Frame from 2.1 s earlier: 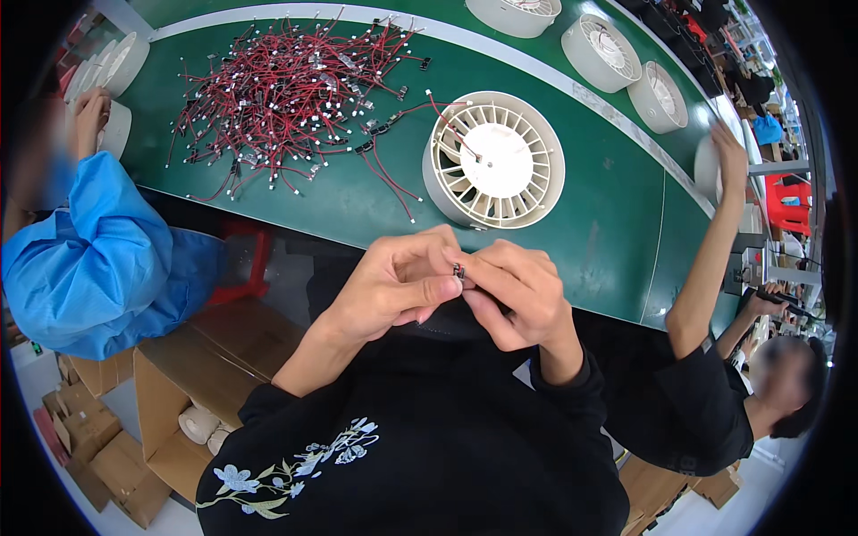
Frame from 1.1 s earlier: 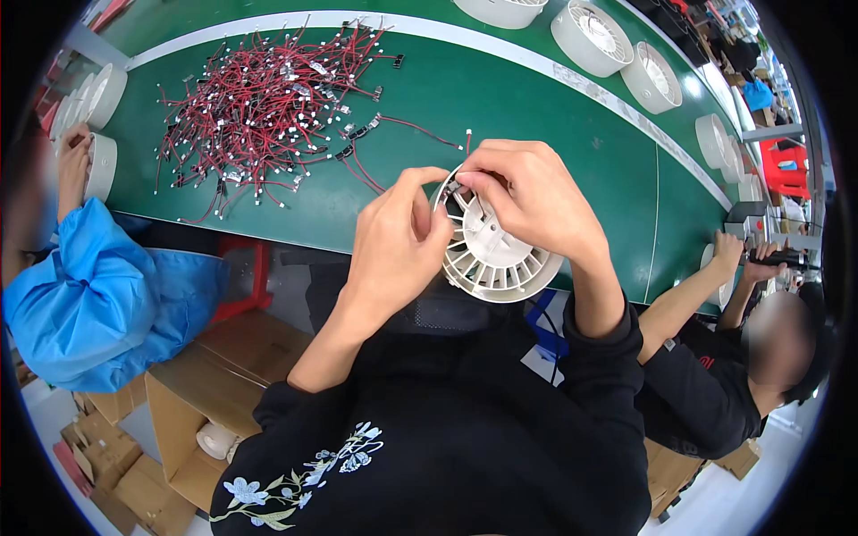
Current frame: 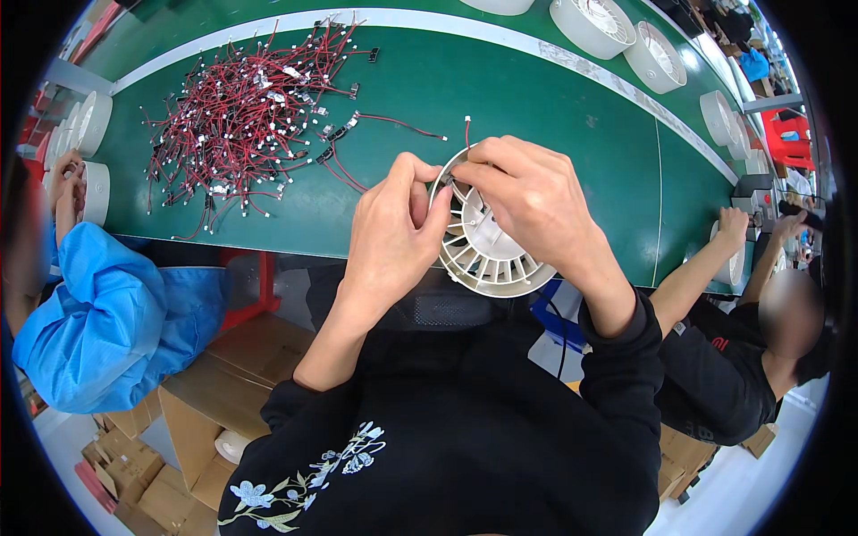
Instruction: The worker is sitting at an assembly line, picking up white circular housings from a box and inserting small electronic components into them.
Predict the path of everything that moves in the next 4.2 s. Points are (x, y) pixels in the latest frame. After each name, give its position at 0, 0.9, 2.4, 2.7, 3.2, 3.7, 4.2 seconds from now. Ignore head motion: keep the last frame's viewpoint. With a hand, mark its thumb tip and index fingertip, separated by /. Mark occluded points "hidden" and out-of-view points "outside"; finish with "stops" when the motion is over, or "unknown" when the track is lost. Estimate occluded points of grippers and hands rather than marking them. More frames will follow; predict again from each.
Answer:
small component with red wire: (448, 178) (453, 181) (459, 229) (450, 219) (449, 176) stops
left hand: (441, 189)/(434, 181) (440, 192)/(436, 162) (450, 241)/(447, 241) (444, 233)/(440, 235) (444, 195)/(436, 174) (442, 189)/(434, 182) (440, 189)/(433, 182)
right hand: (481, 186)/(471, 175) (476, 182)/(473, 171) (470, 234)/(465, 237) (466, 222)/(458, 224) (464, 169)/(470, 168) (476, 183)/(470, 173) (475, 182)/(470, 174)

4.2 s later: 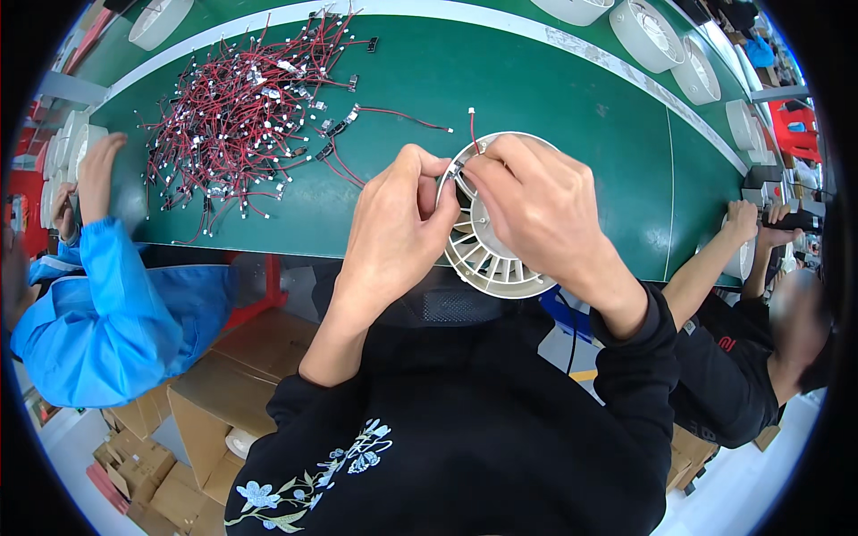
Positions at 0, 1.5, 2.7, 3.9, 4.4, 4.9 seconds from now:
white circular housing: (507, 216) outside outside stops
left hand: (445, 185)/(438, 178) (420, 261)/(409, 258) (461, 460)/(476, 447) (286, 395)/(296, 397) (282, 403)/(293, 400) (343, 422)/(337, 429)
right hand: (482, 177)/(477, 170) outside (431, 408)/(405, 378) (466, 218)/(465, 217) (429, 247)/(441, 242) (441, 254)/(439, 234)

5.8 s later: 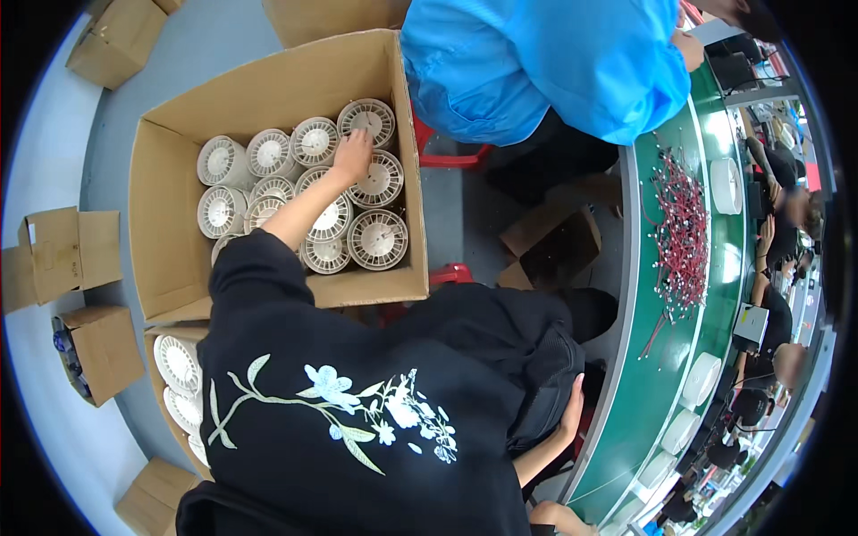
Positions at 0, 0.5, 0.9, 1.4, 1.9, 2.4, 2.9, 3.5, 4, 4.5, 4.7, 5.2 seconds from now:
white circular housing: (374, 178) (368, 175) (355, 135) (615, 439) (613, 453) (617, 471) (617, 471) (617, 471) (617, 471) (617, 471) (617, 467) (613, 477)
white circular housing: (366, 123) (328, 131) (267, 53) (680, 434) (662, 450) (654, 459) stops
white circular housing: hidden hidden hidden hidden hidden (331, 213) (327, 198) (313, 158) (641, 404) (626, 407) (625, 408) (642, 430)
white circular housing: hidden hidden hidden hidden hidden (281, 227) (273, 215) (283, 34) (698, 411) (677, 408) (678, 406) (675, 412)
left hand: (362, 159)/(363, 145) (339, 150)/(336, 148) (280, 94)/(270, 98) (655, 434)/(657, 435) (642, 459)/(650, 459) (328, 186)/(318, 184) (354, 222)/(345, 221) (289, 92)/(283, 82) (673, 404)/(681, 402) (653, 414)/(660, 418) (651, 418)/(659, 421) (532, 341)/(518, 327)
right hand: (580, 376)/(566, 371) (575, 381)/(572, 384) (558, 358)/(573, 353) (558, 345)/(575, 341) (546, 340)/(561, 333) (576, 355)/(573, 349) (581, 362)/(574, 360) (568, 348)/(563, 346) (560, 353)/(567, 341) (594, 499)/(614, 472) (634, 460)/(649, 462) (609, 405)/(639, 388)

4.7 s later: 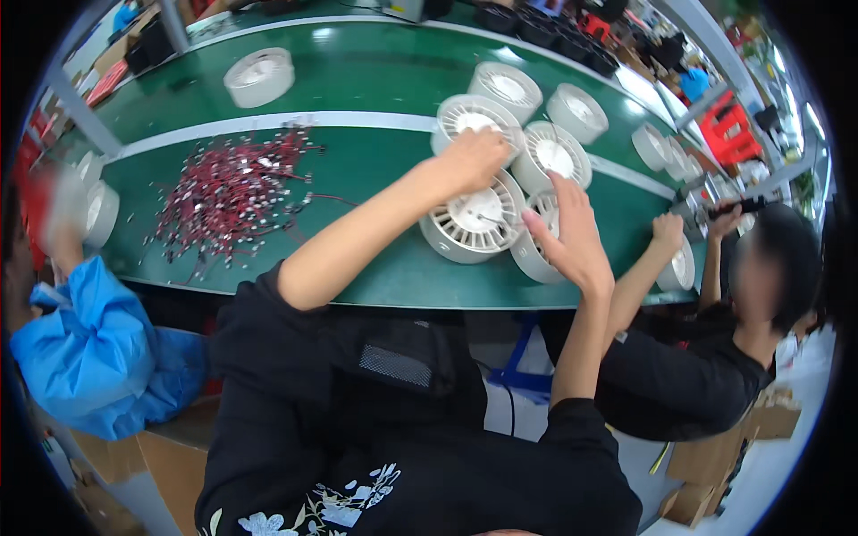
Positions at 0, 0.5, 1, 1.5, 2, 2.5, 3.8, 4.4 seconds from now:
white circular housing: hidden hidden (290, 506) (287, 498) (294, 499) (284, 498) (328, 165) (385, 205)
white circular housing: hidden hidden hidden hidden (296, 534) (286, 533) (312, 61) (399, 125)
left hand: (490, 174)/(497, 158) (277, 437)/(276, 437) (282, 494)/(278, 494) (271, 496)/(277, 497) (299, 520)/(298, 524) (288, 518)/(287, 521) (319, 99)/(315, 86) (395, 158)/(403, 152)
right hand: (527, 231)/(548, 186) (378, 331)/(362, 283) (339, 335)/(336, 330) (359, 282)/(375, 252) (363, 306)/(378, 277) (352, 313)/(369, 280) (297, 270)/(315, 223) (281, 282)/(291, 240)

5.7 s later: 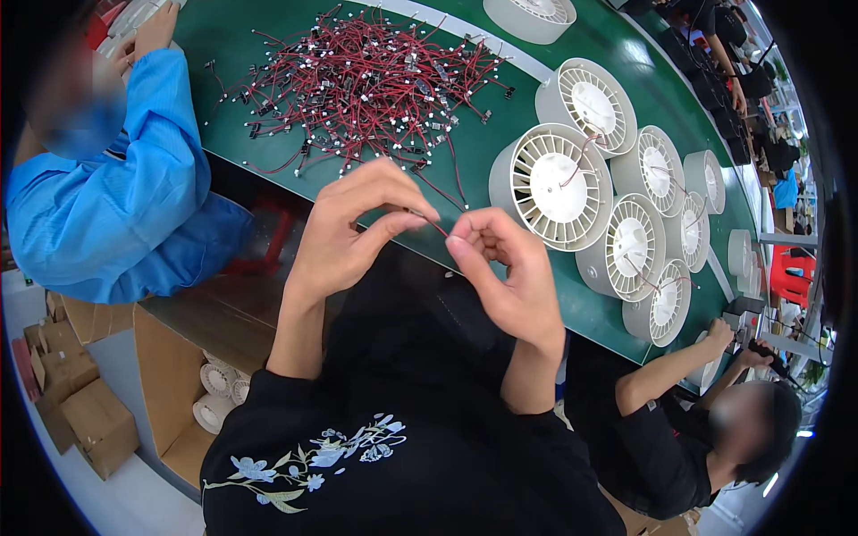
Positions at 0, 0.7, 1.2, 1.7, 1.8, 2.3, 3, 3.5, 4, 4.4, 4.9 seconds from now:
white circular housing: (552, 186) (552, 186) (552, 186) (552, 186) (547, 182) (532, 256) (533, 302) (534, 301) (535, 300) (542, 294) (544, 298)
small component with red wire: (429, 220) (491, 260) (527, 291) (556, 260) (559, 252) (552, 238) (537, 242) (537, 243) (540, 244) (532, 244) (533, 270)
left hand: (416, 214)/(425, 183) (480, 265)/(480, 257) (521, 295)/(508, 301) (530, 153)/(509, 134) (529, 124)/(507, 107) (514, 200)/(505, 194) (524, 247)/(530, 232) (525, 250)/(531, 233) (522, 249)/(525, 236) (524, 245)/(524, 232) (531, 251)/(532, 237)
right hand: (452, 241)/(456, 234) (514, 272)/(515, 259) (526, 293)/(534, 279) (557, 278)/(563, 265) (565, 271)/(565, 260) (570, 248)/(568, 243) (550, 255)/(554, 248) (556, 267)/(555, 253) (555, 261)/(556, 253) (539, 273)/(544, 250) (534, 299)/(538, 279)

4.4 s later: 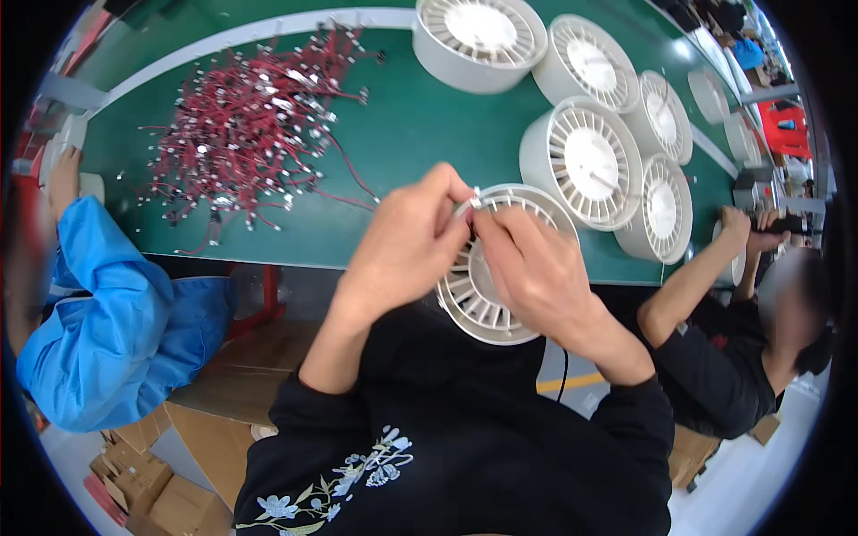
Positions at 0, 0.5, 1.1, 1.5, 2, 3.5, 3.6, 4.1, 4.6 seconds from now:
white circular housing: (507, 265) (511, 269) (505, 264) (324, 119) outside outside stops
white circular housing: (479, 38) (479, 38) (479, 38) (493, 33) (464, 108) stops
small component with red wire: (473, 214) (488, 241) hidden hidden hidden hidden hidden hidden hidden
small component with red wire: hidden hidden hidden hidden hidden (406, 186) (407, 181) (436, 202) (452, 234)
left hand: (467, 218)/(461, 204) (478, 221)/(471, 206) (468, 206)/(464, 201) (267, 81)/(276, 79) outside (394, 192)/(403, 173) (397, 194)/(406, 175) (420, 214)/(423, 211) (425, 235)/(435, 253)
right hand: (495, 243)/(488, 218) (503, 272)/(496, 249) (466, 289)/(483, 247) (482, 96)/(495, 64) (452, 182)/(446, 168) (464, 190)/(469, 171) (462, 190)/(469, 170) (466, 202)/(460, 182) (458, 259)/(456, 226)

